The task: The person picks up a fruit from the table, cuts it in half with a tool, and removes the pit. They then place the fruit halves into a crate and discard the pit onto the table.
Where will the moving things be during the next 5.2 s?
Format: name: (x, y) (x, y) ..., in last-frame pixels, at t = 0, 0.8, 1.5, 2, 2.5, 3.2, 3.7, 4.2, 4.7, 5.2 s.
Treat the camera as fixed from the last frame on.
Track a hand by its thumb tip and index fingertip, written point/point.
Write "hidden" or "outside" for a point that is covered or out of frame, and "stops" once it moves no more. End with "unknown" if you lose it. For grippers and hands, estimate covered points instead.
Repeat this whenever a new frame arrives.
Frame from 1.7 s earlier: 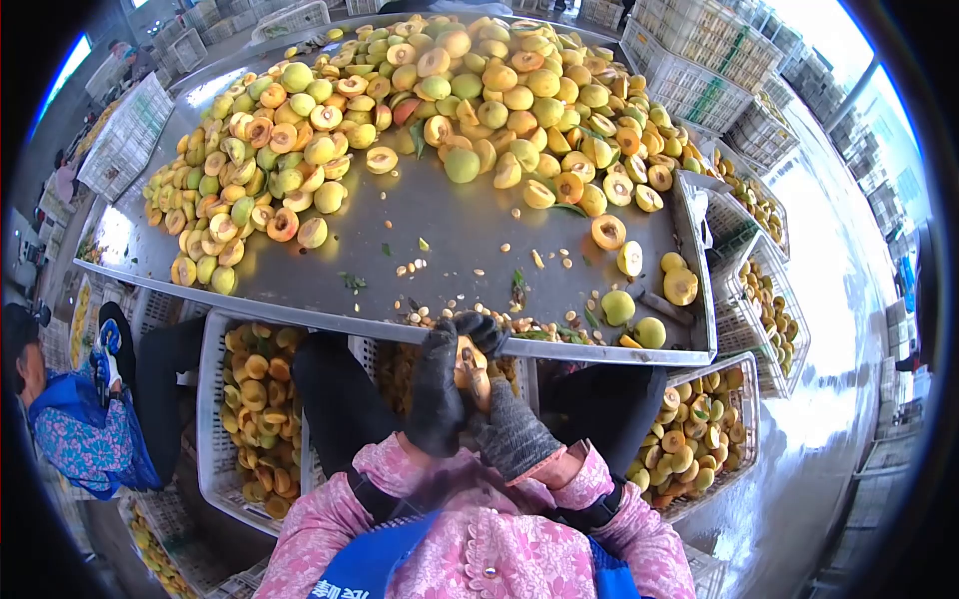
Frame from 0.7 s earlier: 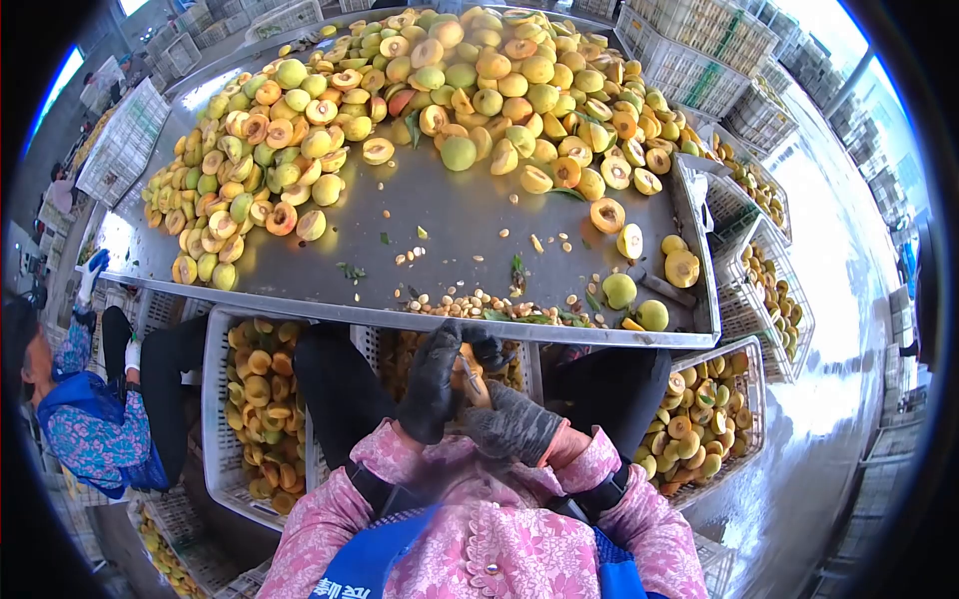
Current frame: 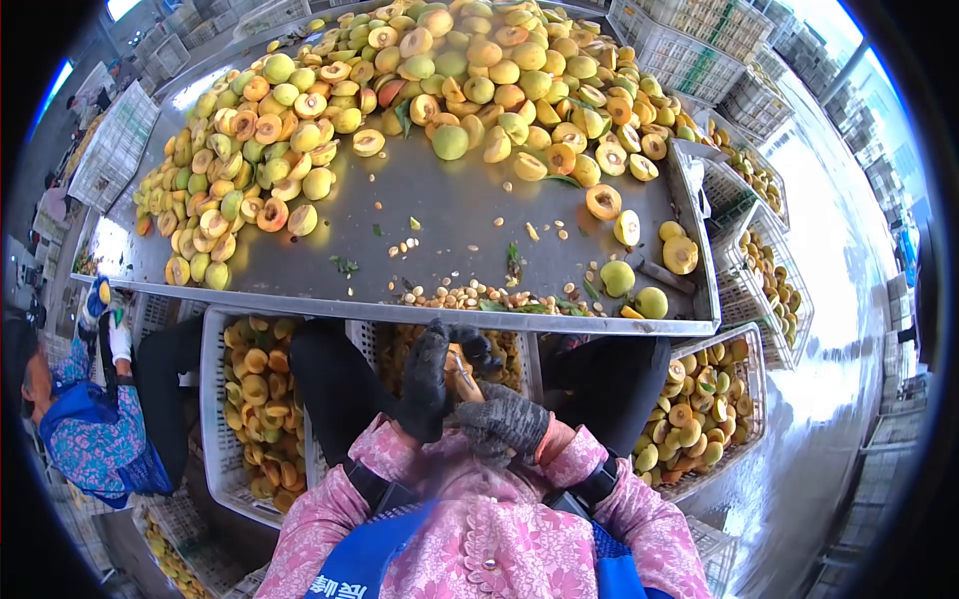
wooden-handled pitting knife: (465, 382) (475, 391) (506, 382) (525, 375) (534, 331) (508, 340) (504, 347) (497, 351) (485, 362) (472, 377)
yellow peach half: (454, 361) (342, 359) hidden hidden hidden hidden hidden hidden hidden hidden
yellow peach half: (604, 202) (604, 202) (631, 193) (591, 199) (509, 300) (501, 320) (499, 323) (498, 326) (485, 339) (465, 354)
left hand: (436, 335)/(466, 342) (342, 332)/(336, 319) (621, 182)/(607, 156) (579, 201)/(594, 203) (522, 314)/(521, 271) (500, 305)/(511, 283) (501, 323)/(499, 297) (510, 330)/(509, 302) (485, 333)/(495, 316) (464, 350)/(463, 327)
right hand: (457, 410)/(449, 408) (471, 432)/(470, 408) (489, 404)/(489, 396) (520, 402)/(509, 382) (530, 367)/(533, 333) (492, 378)/(492, 330) (502, 390)/(480, 339) (493, 387)/(484, 354) (478, 396)/(470, 358) (459, 404)/(462, 387)

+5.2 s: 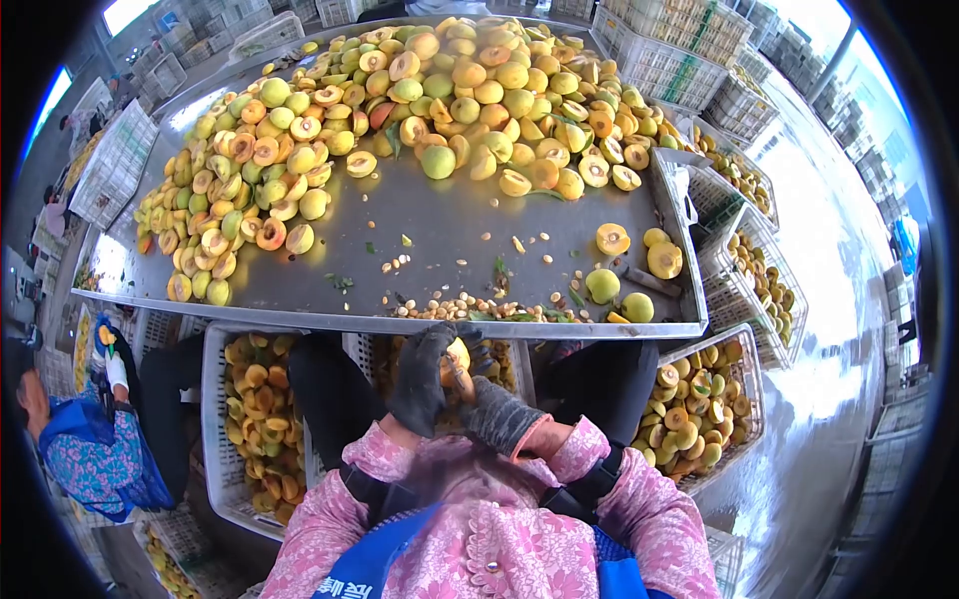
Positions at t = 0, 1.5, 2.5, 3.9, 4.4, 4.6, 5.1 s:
wooden-handled pitting knife: (463, 383) (444, 403) (467, 393) (544, 349) (475, 362) (469, 374) (461, 393)
yellow peach half: (454, 359) (440, 384) (265, 386) hidden hidden hidden hidden
yellow peach half: (611, 240) (611, 240) (611, 240) (485, 289) (444, 378) (429, 380) (436, 378)
left hand: (454, 357)/(452, 335) (443, 377)/(458, 368) (260, 372)/(261, 359) (488, 294)/(488, 273) (462, 393)/(448, 348) (453, 397)/(444, 347) (432, 363)/(443, 341)
right hand: (451, 409)/(454, 394) (435, 439)/(428, 424) (462, 419)/(462, 413) (532, 371)/(529, 344) (452, 386)/(458, 364) (455, 403)/(456, 383) (464, 426)/(465, 406)

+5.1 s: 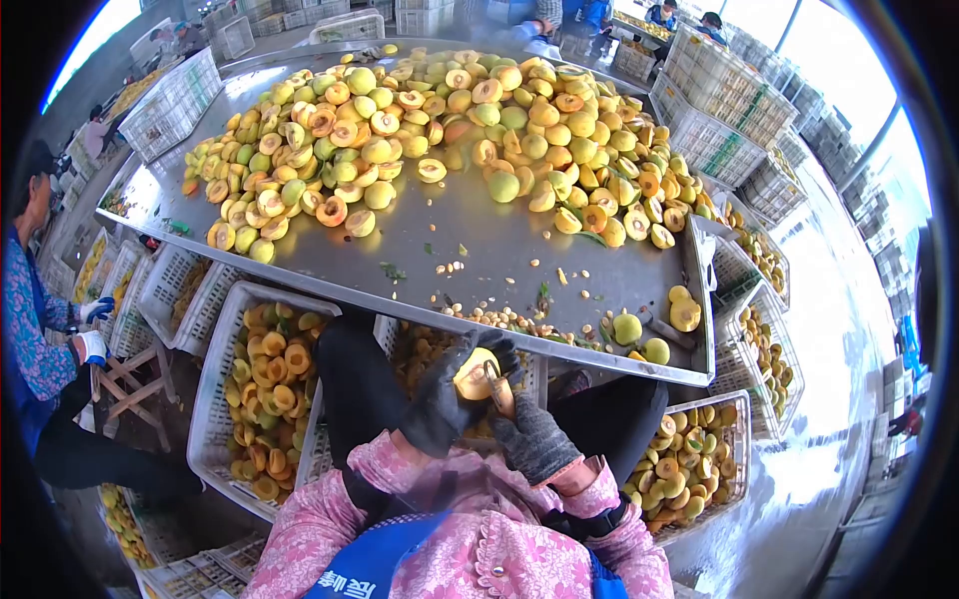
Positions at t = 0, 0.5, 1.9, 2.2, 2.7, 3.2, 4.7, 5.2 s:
wooden-handled pitting knife: (501, 391) (492, 392) (489, 428) hidden hidden hidden (563, 357) (540, 334)
yellow peach half: (477, 374) (478, 376) (408, 356) (262, 362) hidden hidden hidden hidden
yellow peach half: (541, 196) (541, 196) (541, 196) (541, 196) (541, 196) hidden (532, 330) (503, 346)
left hand: (481, 358)/(493, 342) (484, 364)/(494, 345) (440, 351)/(433, 328) (253, 338)/(257, 333) (480, 218)/(496, 198) (535, 193)/(542, 187) (538, 353)/(543, 321) (512, 332)/(530, 323)
right hand: (497, 422)/(500, 404) (480, 426)/(476, 397) (494, 451)/(476, 433) (493, 434)/(490, 415) (497, 426)/(492, 408) (543, 373)/(541, 355) (538, 383)/(545, 357) (513, 351)/(523, 345)

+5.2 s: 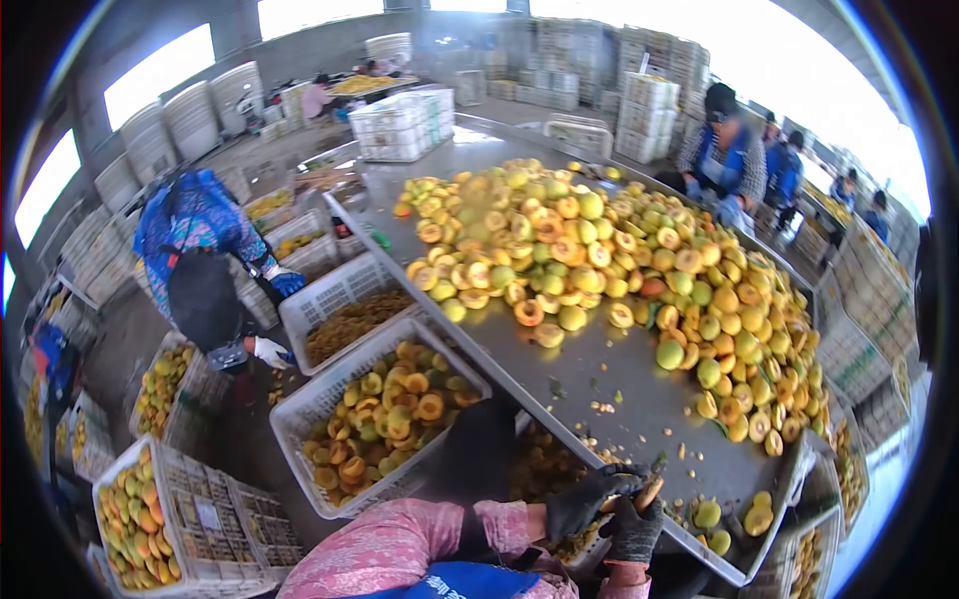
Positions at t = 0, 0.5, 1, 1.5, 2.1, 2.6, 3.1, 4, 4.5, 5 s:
wooden-handled pitting knife: (649, 491) (615, 496) (610, 505) (599, 496) (581, 512) (578, 537) (581, 533) (615, 520) (638, 510) (631, 502)
yellow peach half: (624, 489) (597, 490) (595, 477) (601, 480) (587, 494) (584, 509) hidden hidden hidden hidden
yellow peach half: (706, 404) (706, 404) (706, 404) (706, 404) (706, 404) (706, 404) (706, 404) (670, 432) (636, 455) (634, 477)
left hand: (633, 481)/(648, 480) (610, 486)/(620, 477) (604, 479)/(622, 460) (606, 473)/(619, 460) (587, 491)/(601, 483) (596, 491)/(608, 498) (451, 376)/(452, 367) (714, 424)/(710, 418) (645, 468)/(658, 437) (641, 471)/(650, 461)
right hand: (623, 495)/(632, 494) (589, 508)/(600, 487) (587, 520)/(599, 505) (572, 513)/(589, 484) (566, 529)/(567, 514) (573, 547)/(561, 547) (572, 549)/(576, 545) (573, 554)/(581, 547) (615, 528)/(625, 506) (607, 527)/(623, 496)

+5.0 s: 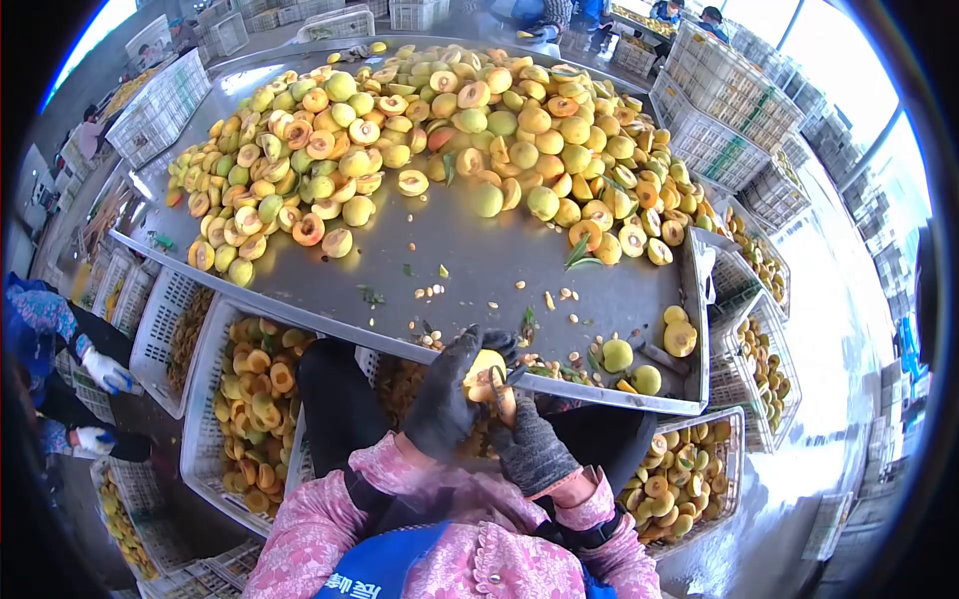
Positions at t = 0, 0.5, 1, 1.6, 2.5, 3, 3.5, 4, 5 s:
wooden-handled pitting knife: (503, 398) (486, 400) (516, 388) (503, 380) (528, 359) (499, 402) (489, 402) (471, 405) (465, 422)
yellow peach half: (484, 374) (484, 376) (486, 379) (491, 380) (501, 381) (482, 376) (473, 388) (477, 392) (474, 409)
left hand: (489, 365)/(497, 344) (481, 358)/(498, 354) (499, 389)/(500, 349) (494, 390)/(504, 368) (516, 390)/(528, 363) (504, 390)/(506, 346) (480, 375)/(487, 348) (482, 373)/(501, 365) (484, 392)/(492, 389)
right hand: (491, 438)/(490, 394) (472, 426)/(474, 393) (481, 411)/(510, 382) (481, 413)/(498, 380) (502, 395)/(521, 367) (490, 437)/(490, 408) (472, 429)/(476, 389) (451, 429)/(448, 412) (452, 450)/(460, 430)

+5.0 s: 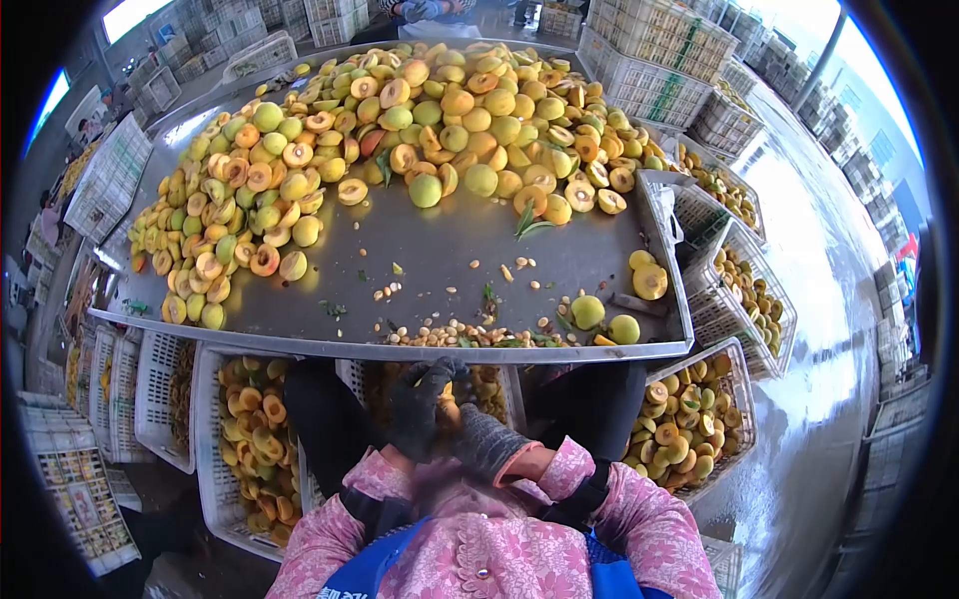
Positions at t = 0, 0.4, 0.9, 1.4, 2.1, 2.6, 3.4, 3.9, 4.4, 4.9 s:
wooden-handled pitting knife: (450, 410) (443, 410) (435, 421) (456, 427) (478, 399) (497, 376) (465, 366) (457, 384) (466, 424) hidden
yellow peach half: (445, 394) (434, 389) (433, 399) (318, 392) hidden hidden hidden hidden hidden hidden
yellow peach half: (352, 190) (352, 190) (352, 190) (352, 190) (354, 187) (383, 235) (439, 349) (446, 354) (391, 357) hidden
left hand: (450, 375)/(459, 370) (448, 392)/(435, 364) (425, 374)/(444, 377) (329, 375)/(323, 354) (348, 174)/(332, 170) (379, 223)/(397, 215) (445, 338)/(441, 303) (458, 344)/(462, 330) (398, 343)/(391, 322) (325, 260)/(324, 249)
right hand: (443, 441)/(447, 419) (445, 434)/(443, 418) (427, 446)/(422, 435) (465, 459)/(459, 439) (489, 434)/(491, 421) (488, 402)/(483, 377) (459, 408)/(453, 375) (457, 417)/(448, 401) (482, 450)/(456, 437) (474, 437)/(470, 427)

